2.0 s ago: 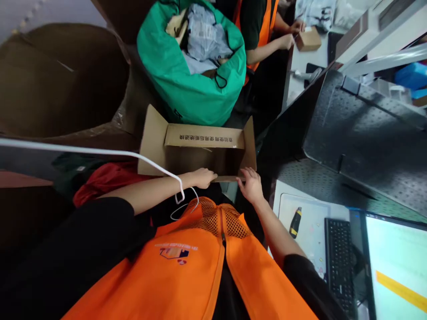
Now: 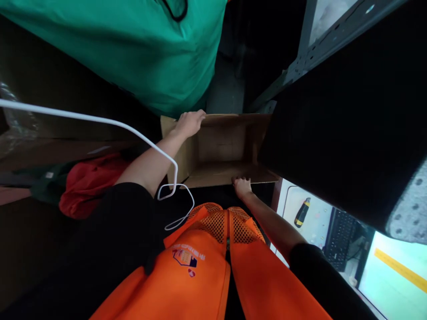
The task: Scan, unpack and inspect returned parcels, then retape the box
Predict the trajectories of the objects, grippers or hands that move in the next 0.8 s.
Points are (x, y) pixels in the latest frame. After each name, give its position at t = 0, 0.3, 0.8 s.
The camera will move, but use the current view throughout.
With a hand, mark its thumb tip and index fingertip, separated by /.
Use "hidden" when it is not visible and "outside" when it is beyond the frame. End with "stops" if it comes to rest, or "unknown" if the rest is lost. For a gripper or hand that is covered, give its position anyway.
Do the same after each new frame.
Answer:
brown TOPN cardboard box: (219, 149) (220, 140) (219, 137)
left hand: (203, 117)/(204, 115) (203, 122)/(201, 112) (210, 168)/(210, 167)
right hand: (237, 183)/(233, 182) (229, 176)/(232, 172) (232, 166)/(236, 163)

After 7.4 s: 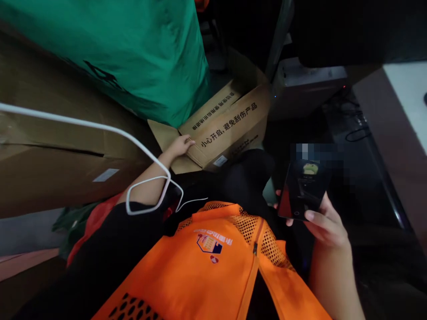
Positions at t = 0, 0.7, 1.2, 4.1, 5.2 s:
brown TOPN cardboard box: hidden (206, 112) (199, 106) (203, 106) (203, 106)
black smartphone: (304, 185) (277, 197) (262, 182) hidden (370, 243)
right hand: (306, 210)/(302, 180) (273, 231)/(275, 192) (259, 204)/(263, 178) unknown

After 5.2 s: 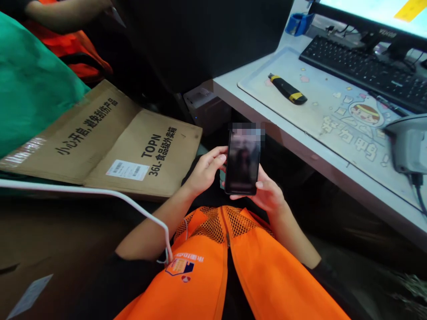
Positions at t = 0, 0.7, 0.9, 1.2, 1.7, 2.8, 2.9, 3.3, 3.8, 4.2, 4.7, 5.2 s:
black smartphone: (243, 160) (245, 162) (245, 161) (244, 161) (245, 161) (242, 155) (243, 155) (243, 153) (242, 160) (245, 161) (249, 147) hidden
left hand: (228, 155)/(233, 152) (234, 156)/(236, 153) (233, 156)/(236, 151) (233, 157)/(235, 152) (234, 159)/(236, 151) (232, 158)/(232, 143) (234, 161)/(232, 142) (238, 170)/(231, 140) (236, 163)/(232, 143) (230, 146)/(235, 149) (229, 139)/(231, 134) unknown
right hand: (253, 185)/(242, 157) (245, 193)/(243, 158) (246, 189)/(245, 156) (248, 182)/(245, 156) (252, 170)/(245, 156) (249, 189)/(242, 150) (249, 186)/(243, 149) (247, 184)/(245, 148) (245, 183)/(244, 150) (251, 187)/(243, 152) (281, 165)/(267, 138) unknown

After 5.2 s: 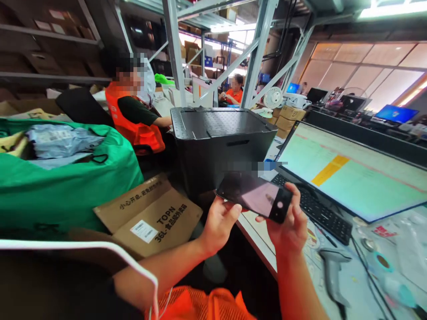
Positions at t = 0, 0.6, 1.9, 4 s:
black smartphone: (254, 194) (387, 47) hidden hidden
right hand: (292, 204)/(287, 186) outside/(401, 17) unknown

